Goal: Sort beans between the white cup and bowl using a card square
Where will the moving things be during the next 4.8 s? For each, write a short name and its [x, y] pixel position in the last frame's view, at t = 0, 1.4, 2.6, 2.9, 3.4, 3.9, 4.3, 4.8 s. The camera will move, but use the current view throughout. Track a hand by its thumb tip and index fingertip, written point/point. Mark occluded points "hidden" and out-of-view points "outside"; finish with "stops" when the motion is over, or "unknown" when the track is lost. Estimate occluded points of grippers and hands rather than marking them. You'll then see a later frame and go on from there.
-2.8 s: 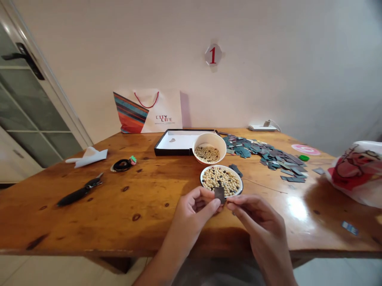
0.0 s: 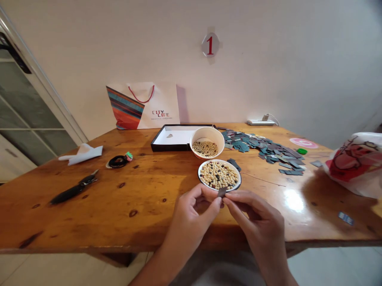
left hand: [221, 200]/[218, 202] [217, 202]/[217, 203] [219, 203]/[219, 205] [221, 199]/[217, 203] [227, 207]/[221, 212] [219, 200]/[216, 203] [226, 205]/[220, 210] [224, 203]/[219, 207]

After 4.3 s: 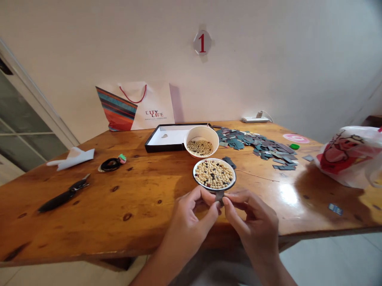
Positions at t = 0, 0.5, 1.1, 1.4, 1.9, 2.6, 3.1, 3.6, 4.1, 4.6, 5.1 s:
left hand: [220, 204]/[214, 209] [218, 202]/[212, 206] [216, 201]/[212, 205] [214, 200]/[208, 202] [216, 202]/[211, 206] [215, 203]/[210, 206] [216, 203]/[210, 206] [216, 201]/[210, 205] [216, 203]/[212, 207] [217, 204]/[213, 208] [218, 205]/[214, 209]

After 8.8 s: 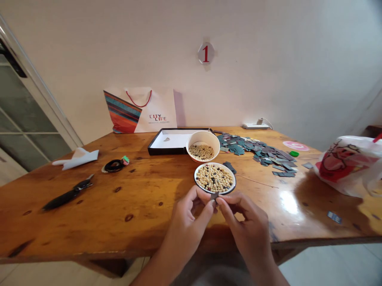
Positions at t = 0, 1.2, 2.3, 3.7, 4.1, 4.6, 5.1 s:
small dark card square: [214, 196] [213, 191] [218, 195] [203, 151] stops
left hand: [216, 204]/[211, 208] [214, 198]/[207, 191] [219, 203]/[219, 208] [204, 157]/[206, 157] [206, 160]/[209, 154] stops
right hand: [222, 203]/[221, 205] [230, 200]/[233, 195] [224, 209]/[222, 203] [209, 156]/[207, 155] [209, 160]/[210, 161] [209, 159]/[210, 162] [206, 159]/[207, 163]

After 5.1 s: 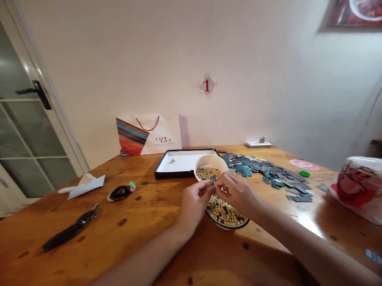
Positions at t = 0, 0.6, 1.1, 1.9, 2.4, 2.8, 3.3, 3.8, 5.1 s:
left hand: [216, 186]/[217, 180] [217, 187]/[220, 181] [215, 188]/[217, 180] [216, 186]/[218, 178] [215, 185]/[217, 179] [216, 186]/[217, 179] [211, 181]/[207, 173] [212, 182]/[210, 172] [210, 185]/[211, 182]
right hand: [218, 185]/[220, 191] [220, 185]/[219, 191] [218, 187]/[220, 192] [218, 185]/[219, 190] [218, 185]/[219, 191] [217, 185]/[219, 189] [225, 178]/[226, 179] [224, 180]/[221, 179] [210, 176]/[209, 178]

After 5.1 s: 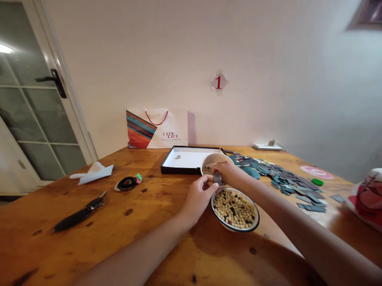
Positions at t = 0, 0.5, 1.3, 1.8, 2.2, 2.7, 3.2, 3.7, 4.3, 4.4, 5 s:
left hand: [219, 184]/[219, 181] [217, 181]/[219, 176] [218, 182]/[220, 177] [219, 183]/[220, 178] [219, 184]/[219, 178] [218, 183]/[219, 176] [220, 182]/[220, 174] stops
right hand: [217, 174]/[217, 177] [211, 166]/[217, 165] [228, 154]/[229, 157] [226, 165]/[228, 161] [220, 168]/[220, 171] [216, 173]/[217, 173] [218, 172]/[218, 172] stops

